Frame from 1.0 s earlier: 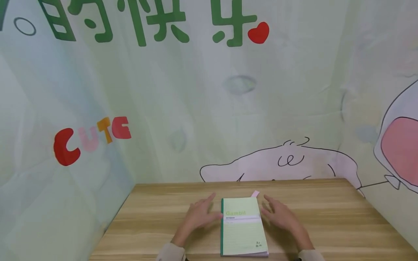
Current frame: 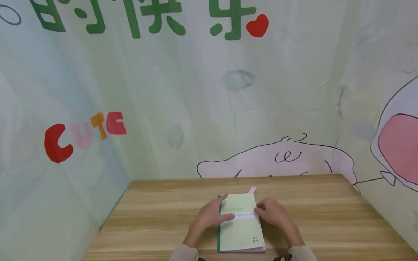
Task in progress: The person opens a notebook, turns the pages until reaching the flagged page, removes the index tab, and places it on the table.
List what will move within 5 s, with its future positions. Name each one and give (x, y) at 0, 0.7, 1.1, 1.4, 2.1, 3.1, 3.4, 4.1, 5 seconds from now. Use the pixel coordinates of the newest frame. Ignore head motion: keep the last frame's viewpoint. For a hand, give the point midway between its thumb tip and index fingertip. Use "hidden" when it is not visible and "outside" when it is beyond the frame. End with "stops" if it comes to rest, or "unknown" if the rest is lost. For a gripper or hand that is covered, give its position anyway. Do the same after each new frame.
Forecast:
green-covered notebook: (240, 223) (240, 222) (240, 222) (240, 221) (239, 223) (237, 223) (234, 221) (226, 221) (221, 220)
left hand: (223, 203) (236, 214) (239, 215) (240, 213) (237, 216) (222, 197) (215, 198) (196, 202) (190, 204)
right hand: (247, 207) (249, 207) (244, 205) (241, 205) (242, 206) (241, 206) (244, 206) (245, 218) (246, 210)

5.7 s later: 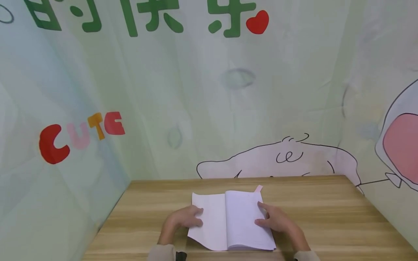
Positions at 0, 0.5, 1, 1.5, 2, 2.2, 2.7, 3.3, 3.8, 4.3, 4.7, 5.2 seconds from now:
left hand: (194, 215) (196, 214) (195, 214) (195, 219) (204, 222) (204, 222) (205, 223) (204, 224) (205, 225) (206, 223) (208, 195) (202, 185)
right hand: (248, 211) (249, 210) (249, 210) (252, 216) (251, 215) (249, 211) (250, 199) (248, 200) (245, 200) (241, 197) (235, 197) (230, 205)

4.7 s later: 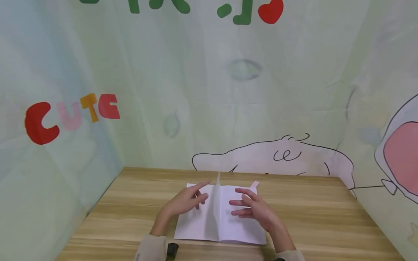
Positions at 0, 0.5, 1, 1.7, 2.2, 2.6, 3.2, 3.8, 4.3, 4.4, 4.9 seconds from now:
left hand: (203, 188) (197, 179) (193, 184) (189, 193) (187, 197) (186, 200) (186, 207) stops
right hand: (229, 192) (224, 200) (230, 202) (241, 203) (245, 206) (242, 206) (241, 206) (245, 206) (245, 205) (245, 205) (243, 201)

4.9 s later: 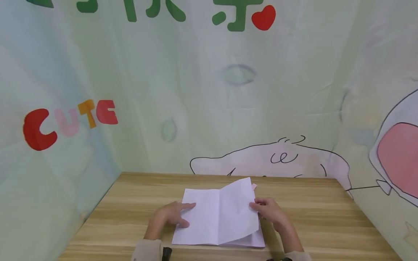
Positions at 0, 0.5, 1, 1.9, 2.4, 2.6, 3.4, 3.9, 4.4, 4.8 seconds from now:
left hand: (185, 213) (184, 213) (184, 213) (188, 211) (207, 195) (215, 199) (213, 203) (207, 202) (198, 206) (190, 207)
right hand: (241, 203) (242, 199) (235, 195) (223, 198) (217, 201) (212, 204) (213, 204) (229, 200) (238, 204) (242, 208)

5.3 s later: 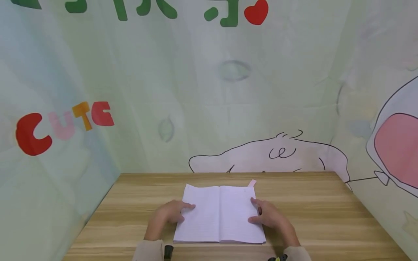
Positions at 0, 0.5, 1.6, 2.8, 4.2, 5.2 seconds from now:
left hand: (181, 211) (181, 212) (181, 213) (182, 214) (211, 199) (215, 202)
right hand: (242, 208) (240, 208) (242, 199) (236, 195) (220, 198) (211, 205)

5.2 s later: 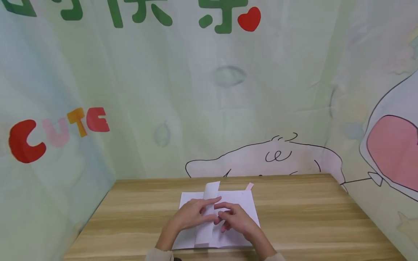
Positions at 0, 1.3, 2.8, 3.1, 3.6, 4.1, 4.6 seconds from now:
left hand: (212, 207) (199, 204) (181, 213) (178, 219) stops
right hand: (208, 209) (240, 209) (241, 210) (243, 210) (238, 211) (241, 208) (238, 206)

